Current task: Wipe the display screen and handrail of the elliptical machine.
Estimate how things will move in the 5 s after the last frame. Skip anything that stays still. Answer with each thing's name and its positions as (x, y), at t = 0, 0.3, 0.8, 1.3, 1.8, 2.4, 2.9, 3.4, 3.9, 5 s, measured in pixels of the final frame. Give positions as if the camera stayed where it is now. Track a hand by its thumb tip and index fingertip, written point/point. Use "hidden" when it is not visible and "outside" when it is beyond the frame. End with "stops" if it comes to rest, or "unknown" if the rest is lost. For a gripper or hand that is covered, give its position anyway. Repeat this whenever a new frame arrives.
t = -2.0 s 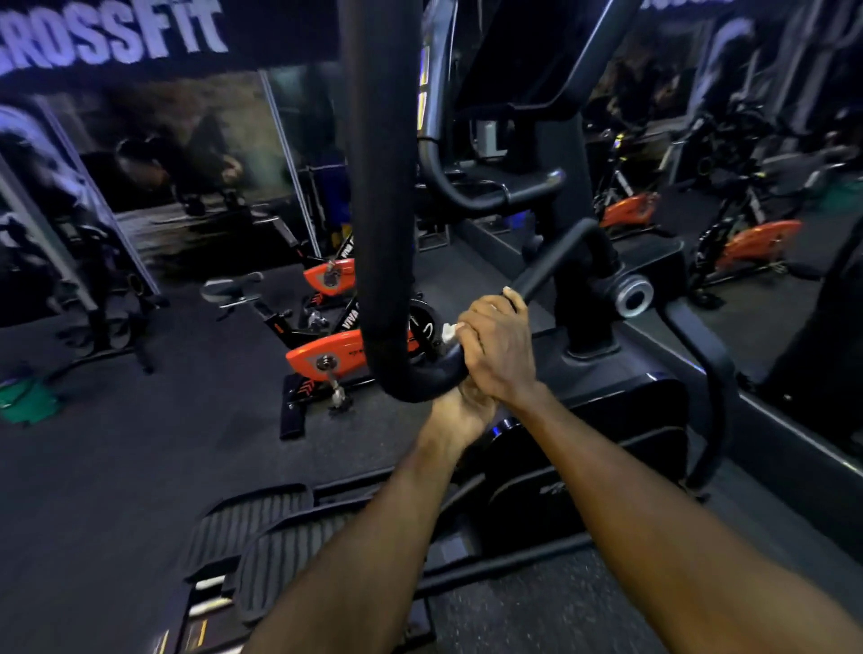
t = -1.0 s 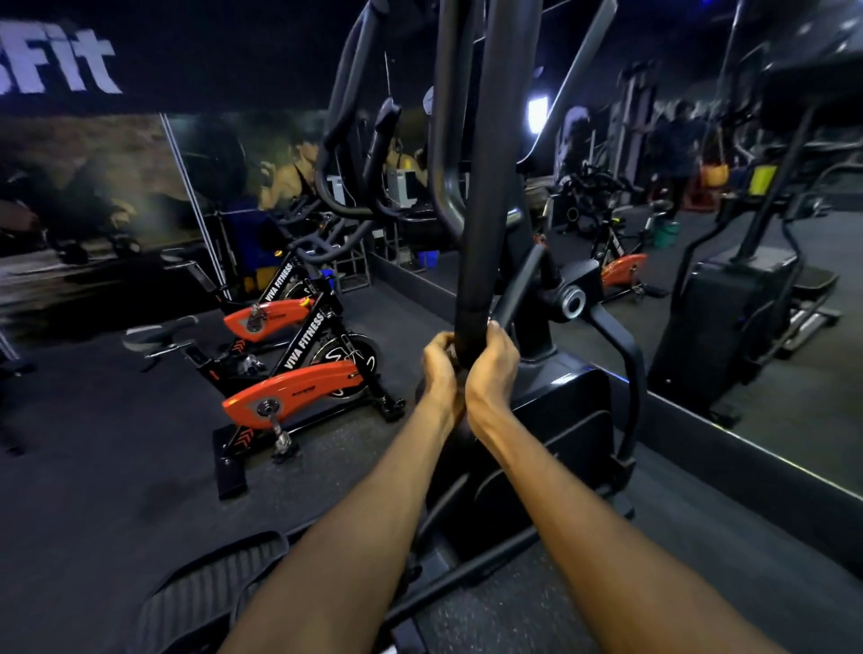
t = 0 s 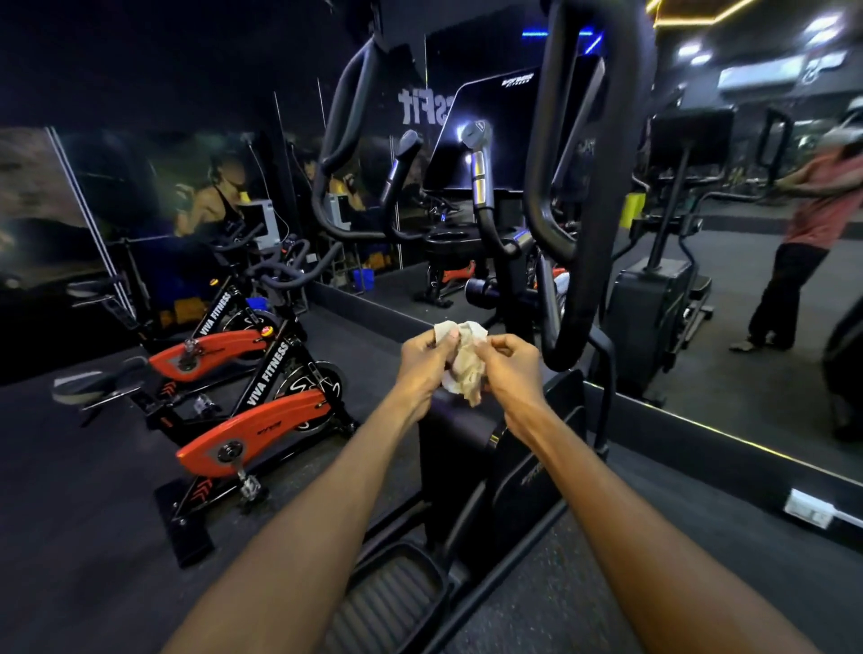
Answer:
white wet wipe: (462, 356) (452, 321) (452, 268) (462, 223) (472, 174) (478, 180) (477, 126) (466, 121) (467, 145) (457, 130)
left hand: (455, 336)/(465, 336) (429, 298)/(435, 301) (437, 241)/(444, 241) (447, 202)/(451, 206) (461, 181)/(459, 194) (459, 148)/(465, 152) (460, 114)/(472, 131) (448, 115)/(466, 131) (430, 119)/(453, 135) (449, 113)/(454, 127)
right hand: (476, 340)/(474, 344) (485, 307)/(478, 309) (490, 267)/(480, 269) (487, 199)/(484, 194) (468, 181)/(490, 181) (491, 136)/(473, 168) (477, 109)/(492, 125) (474, 115)/(488, 119) (464, 122)/(474, 120) (457, 154)/(464, 129)

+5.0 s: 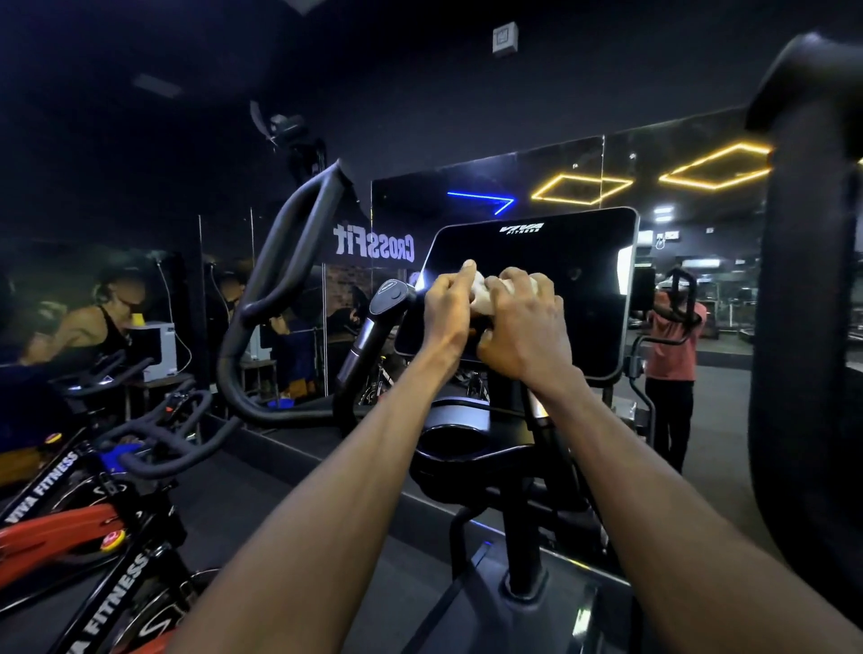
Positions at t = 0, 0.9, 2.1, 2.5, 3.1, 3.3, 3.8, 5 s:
white wet wipe: (485, 293) (542, 306) (521, 297) (519, 299) (517, 303) (513, 313) (537, 352) (558, 464)
left hand: (473, 267)/(484, 289) (527, 273)/(531, 287) (493, 297)/(541, 321) (490, 316)/(525, 333) (508, 330)/(520, 332) (508, 333)/(536, 347) (527, 363)/(556, 385) (581, 487)/(559, 463)
right hand: (486, 327)/(491, 290) (581, 296)/(583, 285) (599, 309)/(572, 322) (592, 317)/(571, 324) (584, 320)/(571, 326) (590, 326)/(576, 329) (587, 367)/(573, 370) (597, 435)/(579, 433)

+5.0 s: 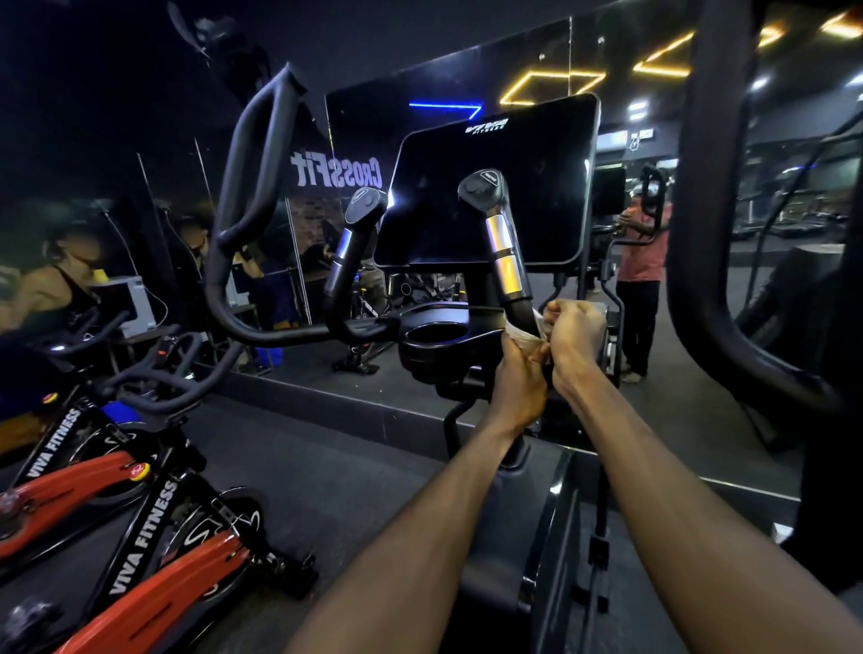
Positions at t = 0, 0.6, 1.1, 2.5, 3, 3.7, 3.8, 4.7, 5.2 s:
white wet wipe: (527, 334) (538, 377) (551, 305) (543, 368) (505, 380) (398, 405) (361, 449) hidden hidden
left hand: (547, 349)/(529, 335) (547, 384)/(556, 392) (487, 331)/(500, 338) (482, 246)/(522, 274) (483, 296)/(498, 316) (370, 368)/(371, 386) (329, 395)/(328, 419) unknown
right hand: (559, 305)/(544, 305) (551, 366)/(538, 354) (561, 288)/(546, 295) (545, 327)/(521, 344) (529, 331)/(516, 324) (404, 402)/(397, 399) (375, 442)/(369, 438) unknown

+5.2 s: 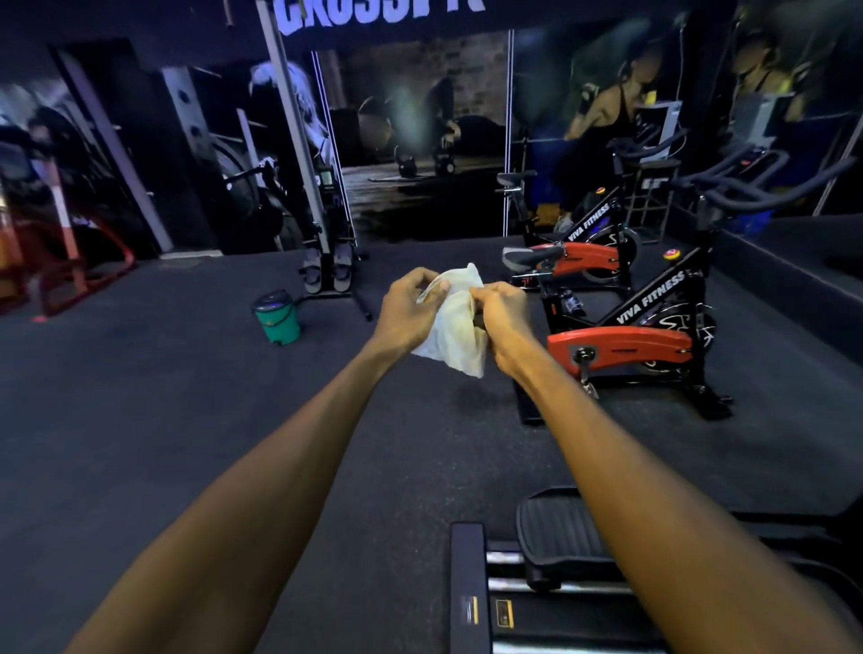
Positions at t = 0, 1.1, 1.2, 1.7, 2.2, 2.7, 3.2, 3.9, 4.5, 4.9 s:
white wet wipe: (454, 321) (481, 206) (498, 199) (604, 186) (805, 160) outside outside outside outside outside
left hand: (445, 283)/(445, 292) (481, 181)/(484, 183) (501, 177)/(503, 177) (620, 157)/(618, 163) (828, 124)/(825, 132) outside outside outside outside outside
right hand: (471, 296)/(468, 299) (488, 189)/(486, 193) (505, 183)/(502, 186) (623, 160)/(615, 167) (829, 143)/(818, 148) outside outside outside outside outside

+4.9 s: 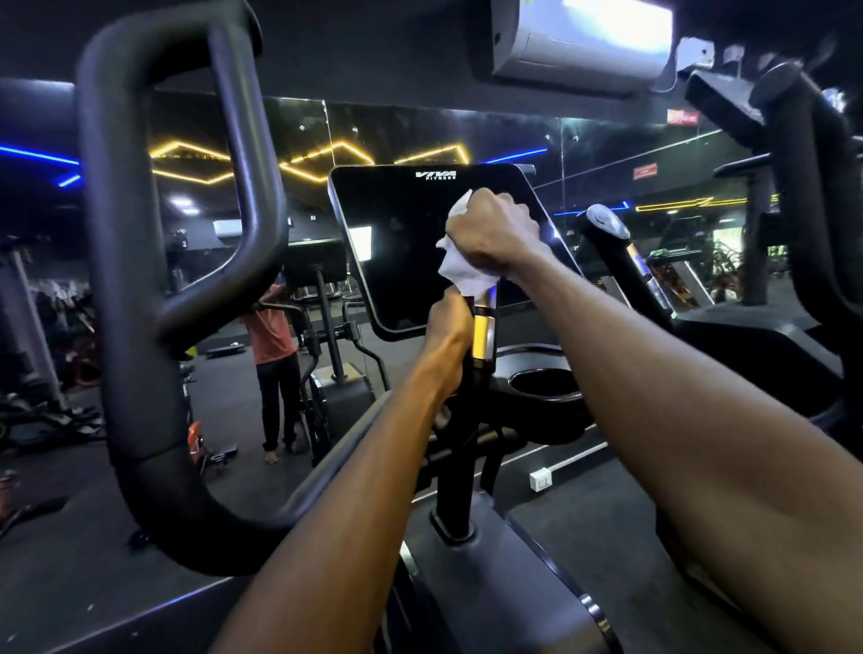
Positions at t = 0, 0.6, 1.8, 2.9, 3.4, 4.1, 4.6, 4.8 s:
white wet wipe: (465, 259) (476, 243) (483, 320) (473, 405) (466, 425) (474, 404) (493, 397) (495, 392)
left hand: (470, 291)/(491, 308) (453, 301)/(477, 315) (413, 297)/(417, 305) (485, 265)/(492, 311) (467, 271)/(494, 319) (445, 280)/(476, 309) (491, 378)/(476, 372) (478, 356)/(483, 374)
right hand: (463, 221)/(472, 222) (494, 214)/(467, 230) (443, 341)/(454, 341) (504, 363)/(464, 365) (486, 380)/(450, 393) (517, 342)/(454, 374) (510, 302)/(458, 338) (507, 294)/(458, 332)

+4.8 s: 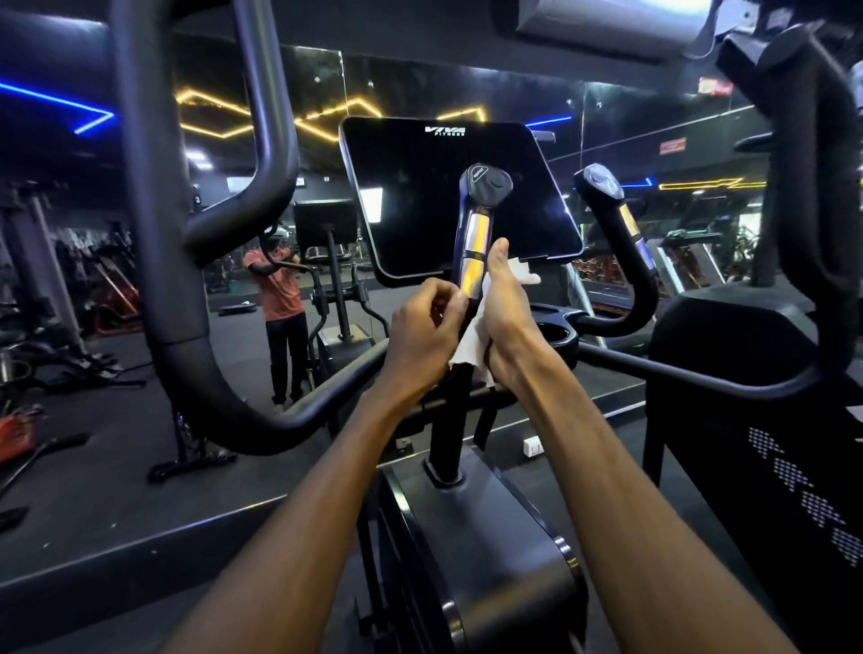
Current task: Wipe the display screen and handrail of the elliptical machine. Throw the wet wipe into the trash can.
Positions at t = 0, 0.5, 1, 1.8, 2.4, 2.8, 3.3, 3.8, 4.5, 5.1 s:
white wet wipe: (479, 328) (459, 288) (477, 259) (446, 343) (441, 348) (444, 304) (444, 397) (559, 489) hidden hidden
left hand: (465, 294)/(468, 310) (415, 279)/(412, 277) (464, 264)/(463, 275) (432, 330)/(455, 351) (428, 351)/(449, 358) (440, 299)/(473, 323) (397, 370)/(420, 370) (553, 468)/(557, 442) unknown
right hand: (495, 238)/(449, 272) (476, 250)/(486, 254) (507, 225)/(500, 252) (443, 244)/(460, 241) (446, 246)/(462, 244) (447, 238)/(460, 252) (461, 354)/(471, 378) (583, 485)/(571, 468) unknown

